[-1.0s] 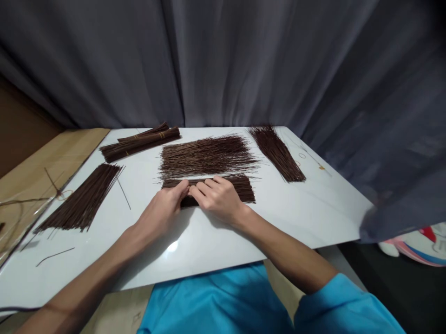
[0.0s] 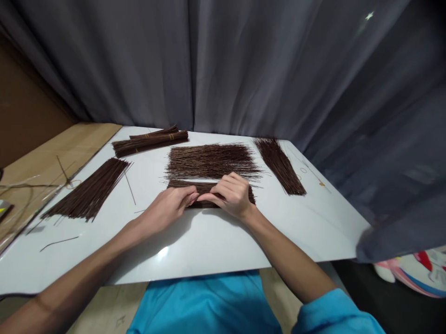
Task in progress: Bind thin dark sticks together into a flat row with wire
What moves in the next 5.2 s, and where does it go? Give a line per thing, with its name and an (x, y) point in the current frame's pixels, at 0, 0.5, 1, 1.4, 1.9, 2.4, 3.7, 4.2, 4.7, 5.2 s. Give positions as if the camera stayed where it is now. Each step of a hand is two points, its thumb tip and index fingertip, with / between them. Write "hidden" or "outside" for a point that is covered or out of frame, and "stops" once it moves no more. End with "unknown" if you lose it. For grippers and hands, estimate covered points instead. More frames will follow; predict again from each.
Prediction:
single thin dark stick: (130, 187) (130, 187) (130, 187) (130, 187) (130, 187) hidden hidden (146, 151) (166, 153) (193, 173)
left hand: (195, 195)/(188, 205) (196, 191)/(199, 193) (194, 189)/(194, 199) (194, 188)/(194, 197) (191, 189)/(196, 196) (159, 169)/(157, 173) unknown
right hand: (200, 197)/(215, 196) (206, 188)/(212, 189) (207, 186)/(214, 189) (207, 188)/(214, 190) (202, 190)/(199, 180) (213, 172)/(211, 174) (214, 187)/(215, 193) (212, 187)/(214, 193) (217, 181)/(216, 185) (210, 179)/(204, 176)

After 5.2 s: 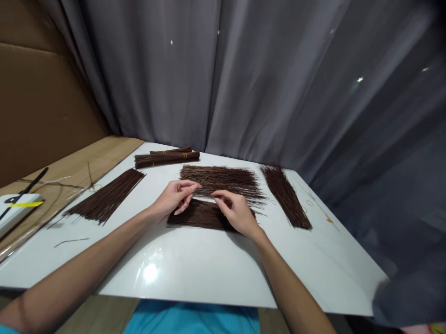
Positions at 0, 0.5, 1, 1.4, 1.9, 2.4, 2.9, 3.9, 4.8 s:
single thin dark stick: (203, 191) (203, 196) (209, 204) (225, 231) (209, 250) (212, 251) (212, 249) (220, 248) (219, 250)
left hand: (198, 185)/(200, 188) (198, 187)/(197, 189) (197, 185)/(198, 188) (204, 197)/(202, 204) (204, 201)/(206, 204) (205, 200)/(205, 203) (206, 201)/(206, 204) (206, 200)/(203, 206) (205, 205)/(200, 209)
right hand: (217, 199)/(211, 196) (218, 199)/(213, 193) (210, 208)/(204, 204) (206, 209)/(202, 203) (204, 209)/(203, 208) (203, 212)/(201, 209) stops

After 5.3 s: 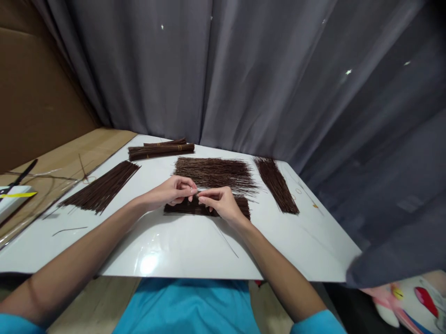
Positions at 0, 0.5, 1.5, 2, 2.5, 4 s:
single thin dark stick: (219, 227) (219, 228) (217, 227) (216, 229) (202, 193) (200, 190)

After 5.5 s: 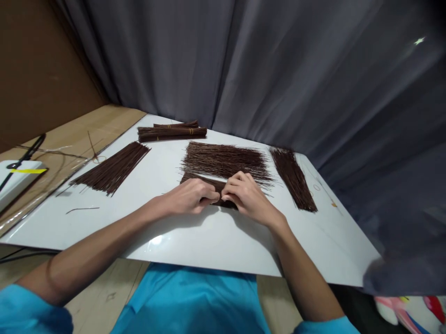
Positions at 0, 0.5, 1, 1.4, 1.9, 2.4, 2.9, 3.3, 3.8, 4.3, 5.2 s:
single thin dark stick: (220, 198) (224, 202) (221, 185) (222, 180) (220, 179) (218, 181) (218, 180) (218, 181) (222, 185) stops
right hand: (223, 194)/(224, 198) (225, 198)/(226, 205) (226, 185)/(223, 190) (226, 182)/(222, 185) (223, 179)/(218, 185) (220, 181)/(217, 189) (223, 182)/(218, 183) (226, 184)/(220, 182) (225, 186)/(226, 187) stops

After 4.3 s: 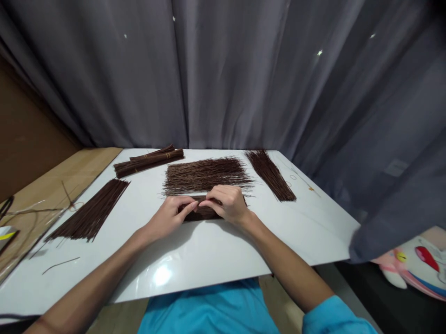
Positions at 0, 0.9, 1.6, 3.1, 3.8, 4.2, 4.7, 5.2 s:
left hand: (198, 203)/(196, 213) (196, 203)/(192, 213) (196, 202)/(196, 212) (194, 201)/(193, 208) (192, 199)/(190, 206) (195, 203)/(192, 211) (194, 201)/(193, 209) (198, 209)/(192, 220)
right hand: (201, 203)/(207, 202) (200, 201)/(206, 201) (201, 199)/(207, 201) (200, 200)/(207, 201) (204, 198)/(206, 199) (205, 199)/(206, 200) (200, 202)/(204, 193) (198, 207)/(201, 210)

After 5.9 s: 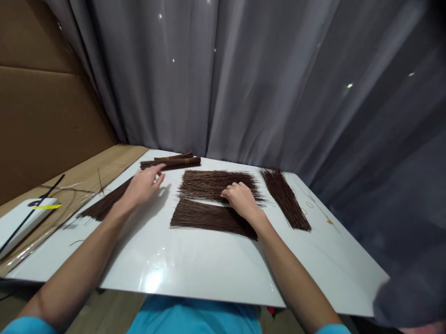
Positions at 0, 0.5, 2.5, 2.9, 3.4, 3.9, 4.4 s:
single thin dark stick: hidden hidden hidden (138, 179) (163, 179) (179, 184) (196, 198)
left hand: (166, 175)/(167, 168) (144, 182)/(135, 183) unknown
right hand: (223, 193)/(226, 197) (223, 191)/(226, 194) (219, 205)/(219, 209) (219, 205)/(219, 209) (225, 203)/(220, 207) (220, 197)/(217, 200) (204, 212)/(198, 207)

